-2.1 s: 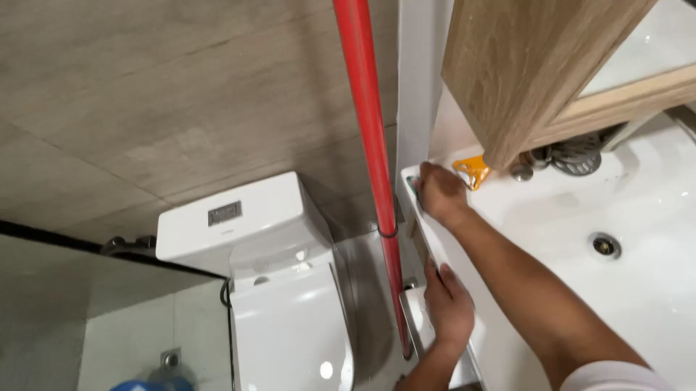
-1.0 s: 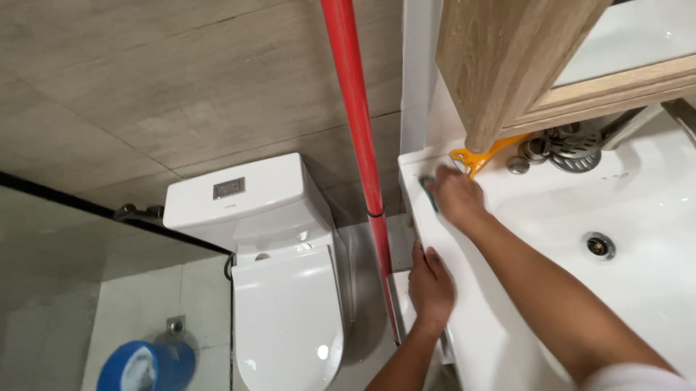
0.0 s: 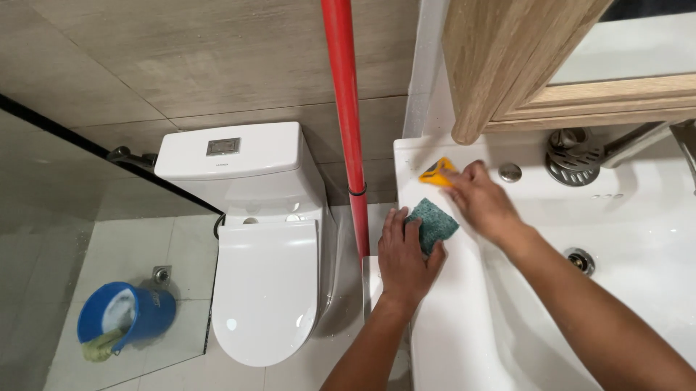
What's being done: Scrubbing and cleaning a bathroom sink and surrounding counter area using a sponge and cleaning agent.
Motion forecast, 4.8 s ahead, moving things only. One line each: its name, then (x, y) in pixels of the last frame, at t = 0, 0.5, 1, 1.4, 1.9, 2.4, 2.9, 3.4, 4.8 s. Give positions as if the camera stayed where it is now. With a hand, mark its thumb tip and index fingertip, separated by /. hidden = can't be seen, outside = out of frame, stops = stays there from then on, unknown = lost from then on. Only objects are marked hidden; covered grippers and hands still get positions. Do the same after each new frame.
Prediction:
green scouring pad: (432, 225) (421, 224) (425, 222) (426, 222) (425, 221) (420, 223) (417, 220) (417, 222) (411, 223)
yellow scraper: (446, 177) (433, 179) (443, 207) (443, 207) (435, 195) (432, 182) (430, 182) (426, 172) (422, 173)
metal drain stopper: (524, 161) (524, 161) (541, 254) (530, 194) (531, 158) stops
right hand: (445, 196)/(442, 180) (425, 189)/(429, 172) (533, 258)/(539, 232) (532, 202)/(537, 196) (433, 194)/(437, 174) (427, 191)/(429, 172) (424, 192)/(427, 174) (421, 180)/(423, 162) (416, 181)/(419, 161)

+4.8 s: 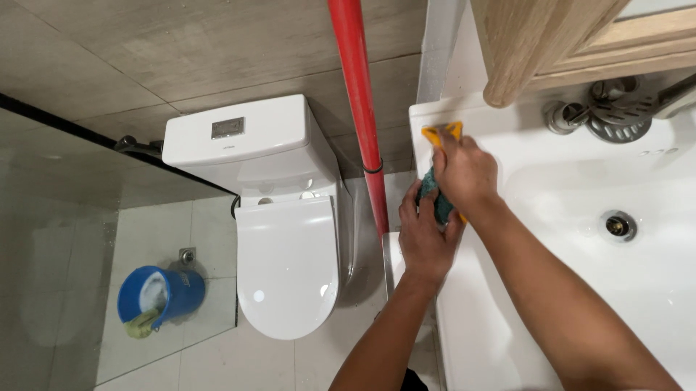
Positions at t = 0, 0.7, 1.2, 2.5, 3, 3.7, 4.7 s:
right hand: (438, 150)/(441, 127) (433, 141)/(439, 121) (437, 153)/(444, 132) (430, 149)/(438, 130) (429, 146)/(439, 126) (431, 148)/(441, 128) (430, 137)/(442, 118)

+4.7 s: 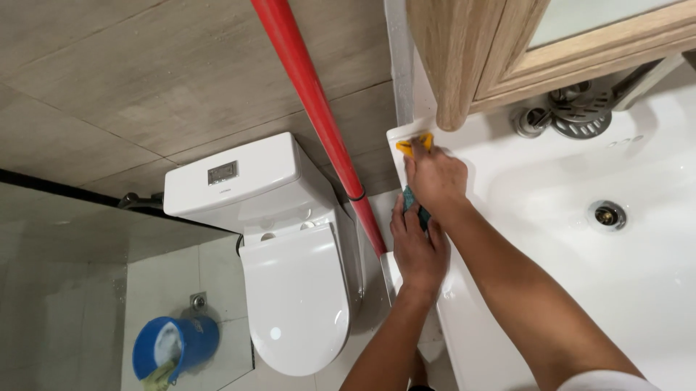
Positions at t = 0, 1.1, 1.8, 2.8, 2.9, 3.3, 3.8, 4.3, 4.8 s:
green scouring pad: (415, 206) (426, 182) (415, 141) (456, 191) (459, 206) (475, 235) (453, 261) stops
yellow scraper: (416, 149) (478, 185) (569, 254) outside outside (482, 176) (457, 174) (468, 168) (441, 167)
left hand: (434, 219)/(417, 200) (432, 207)/(416, 186) (419, 153)/(406, 143) (452, 209)/(443, 194) (458, 220)/(448, 204) (460, 230)/(458, 220) (409, 172)/(397, 150) (430, 176)/(427, 146) (403, 169)/(394, 149)
right hand: (408, 157)/(416, 139) (461, 174)/(468, 154) (555, 246)/(556, 221) outside outside (493, 186)/(475, 166) (439, 171)/(454, 153) (460, 182)/(466, 154) (431, 177)/(431, 157)

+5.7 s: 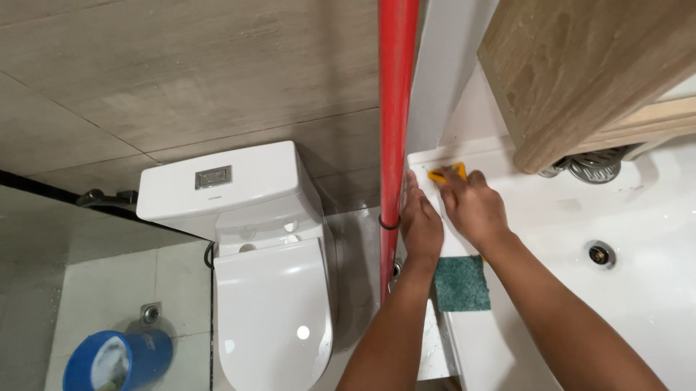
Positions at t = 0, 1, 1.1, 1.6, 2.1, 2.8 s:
yellow scraper: (449, 178) hidden hidden (456, 221) (447, 200) (448, 192)
left hand: (421, 195)/(411, 173) (457, 244)/(426, 227) (457, 241)/(424, 223) (457, 260)/(417, 240) (455, 262)/(416, 241) (453, 264)/(422, 237)
right hand: (444, 194)/(444, 173) (421, 214)/(423, 203) (417, 230)/(418, 216) (442, 223)/(440, 201) (434, 202)/(438, 183) (439, 200)/(444, 181)

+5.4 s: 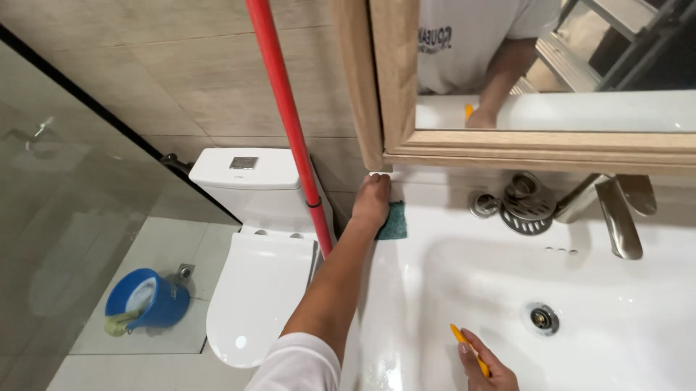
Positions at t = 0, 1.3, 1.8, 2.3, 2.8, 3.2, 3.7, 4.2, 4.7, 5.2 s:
left hand: (384, 185)/(388, 185) (381, 189)/(389, 184) (389, 194)/(390, 195) (384, 185)/(387, 187) (377, 193)/(378, 195) (378, 192)/(378, 195) (376, 193)/(376, 195) (377, 194)/(378, 195) (381, 190)/(380, 191) (381, 197)/(378, 185)

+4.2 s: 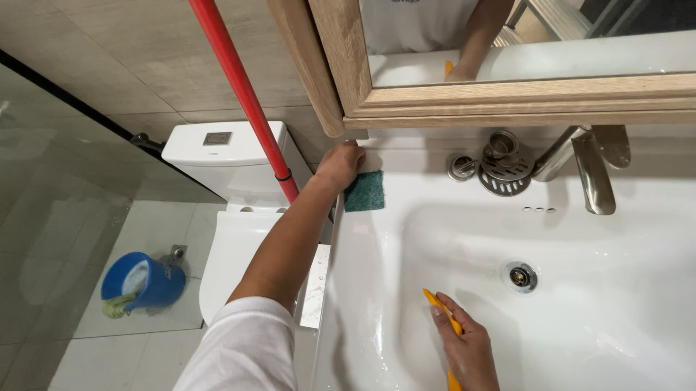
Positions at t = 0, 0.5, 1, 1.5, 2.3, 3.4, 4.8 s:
green scouring pad: (364, 191) (364, 191) (364, 191) (364, 191) (357, 189) (341, 166) (362, 180)
yellow scraper: (450, 319) (450, 321) (452, 319) (451, 317) (468, 315) (464, 327) hidden
left hand: (356, 160)/(358, 162) (361, 156)/(360, 157) (362, 164)/(358, 152) (356, 173)/(352, 171) (389, 208)/(384, 175) (388, 182)/(361, 155) (378, 203)/(368, 176)
right hand: (435, 308)/(436, 302) (436, 306)/(437, 300) (438, 306)/(439, 299) (436, 305)/(438, 300) (457, 301)/(462, 290) (453, 326)/(458, 312) (592, 326)/(611, 303)

